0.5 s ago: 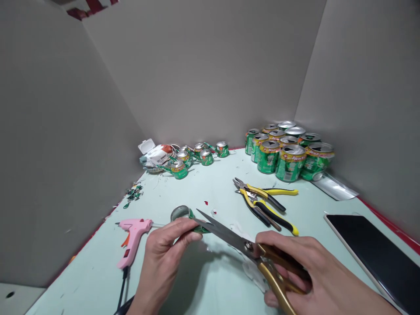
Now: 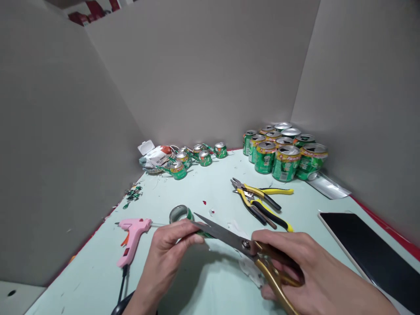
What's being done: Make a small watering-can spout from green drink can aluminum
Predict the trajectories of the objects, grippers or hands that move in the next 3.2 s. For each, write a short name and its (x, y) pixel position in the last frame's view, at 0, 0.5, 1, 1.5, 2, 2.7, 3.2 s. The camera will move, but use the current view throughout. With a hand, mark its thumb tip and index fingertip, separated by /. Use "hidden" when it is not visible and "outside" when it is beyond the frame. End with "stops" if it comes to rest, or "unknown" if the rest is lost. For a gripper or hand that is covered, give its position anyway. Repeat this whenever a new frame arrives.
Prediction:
gold-handled scissors: (248, 246) (249, 246) (261, 202) stops
rolled green aluminum strip: (201, 232) (207, 236) (206, 234) (220, 241) (225, 242) (228, 242) (233, 238)
left hand: (203, 232)/(206, 237) (209, 237)/(212, 236) (210, 236)/(212, 230) (220, 242)/(228, 240) (224, 244)/(231, 244) (219, 241)/(224, 247) (218, 237)/(222, 220)
right hand: (268, 279)/(261, 267) (264, 257)/(259, 264) (270, 215)/(266, 205) (252, 221)/(246, 212) (228, 243)/(229, 247) (231, 242)/(230, 238) (235, 235)/(235, 236)

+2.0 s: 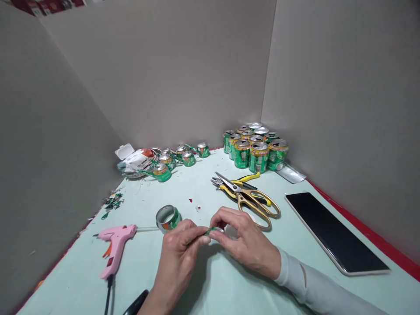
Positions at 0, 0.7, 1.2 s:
left hand: (210, 232)/(216, 232) (205, 231)/(209, 236) (204, 227)/(207, 213)
right hand: (213, 231)/(214, 234) (215, 230)/(214, 227) (219, 223)/(218, 225)

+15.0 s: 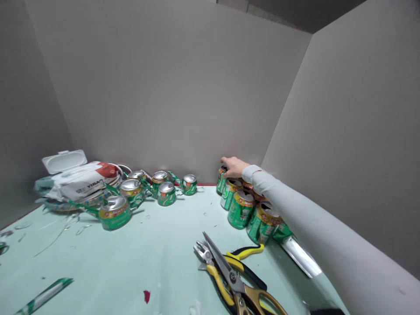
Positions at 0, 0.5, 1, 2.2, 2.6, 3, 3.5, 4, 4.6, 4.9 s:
crumpled white wipe: (196, 309) (196, 309) (196, 309) (196, 309) (196, 309) outside hidden outside outside outside
right hand: (220, 170)/(219, 165) (248, 185)/(236, 152) unknown

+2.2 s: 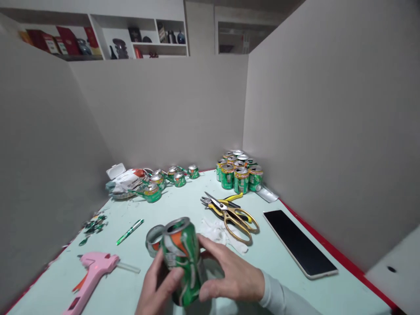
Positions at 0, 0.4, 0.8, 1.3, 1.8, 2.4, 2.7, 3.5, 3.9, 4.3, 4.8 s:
whole green drink can: (182, 262) (145, 265) (172, 253) (197, 237) (189, 231) (220, 251) (193, 248) (217, 273) (178, 251) (186, 249) (216, 270)
crumpled white wipe: (220, 234) (220, 234) (205, 235) (192, 295) (232, 292) (232, 225) (224, 309) (223, 248) outside (224, 305) (240, 241)
left hand: (180, 261)/(179, 240) (123, 267)/(127, 247) (158, 248)/(165, 233) (192, 235)/(194, 225) (183, 220)/(184, 213) (208, 235)/(211, 224) (186, 225)/(192, 233) (199, 232)/(203, 228) (159, 221)/(174, 219) (170, 227)/(182, 221) (213, 247)/(205, 225)
right hand: (193, 308)/(181, 239) (214, 264)/(202, 255) (216, 234)/(212, 247) (208, 263)/(187, 268) (218, 253)/(199, 260) (228, 220)/(215, 218) (211, 260)/(204, 267) (216, 231)/(212, 235) (215, 286)/(210, 297) (212, 267)/(209, 273) (224, 225)/(222, 229)

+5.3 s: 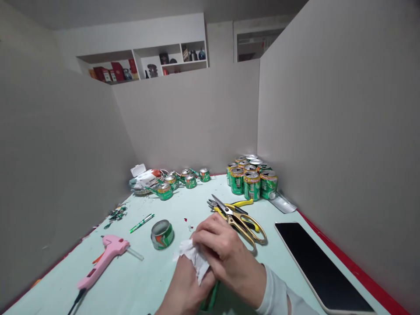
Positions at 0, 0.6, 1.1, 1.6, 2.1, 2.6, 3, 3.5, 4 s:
whole green drink can: (210, 293) (215, 275) (210, 267) (205, 261) (201, 255) (197, 263) (182, 256) (171, 247) (174, 257)
crumpled white wipe: (194, 256) (222, 229) (188, 265) (190, 270) (203, 279) (220, 233) (199, 231) (173, 259) (169, 222)
left hand: (222, 263)/(212, 233) (221, 271)/(208, 222) unknown
right hand: (202, 242)/(190, 252) (214, 224)/(212, 222) (201, 255)/(187, 253) (208, 255)/(188, 256) (206, 253)/(198, 262) (221, 221)/(216, 223) (201, 236)/(193, 233) (184, 263)/(174, 259) (177, 232)/(171, 227)

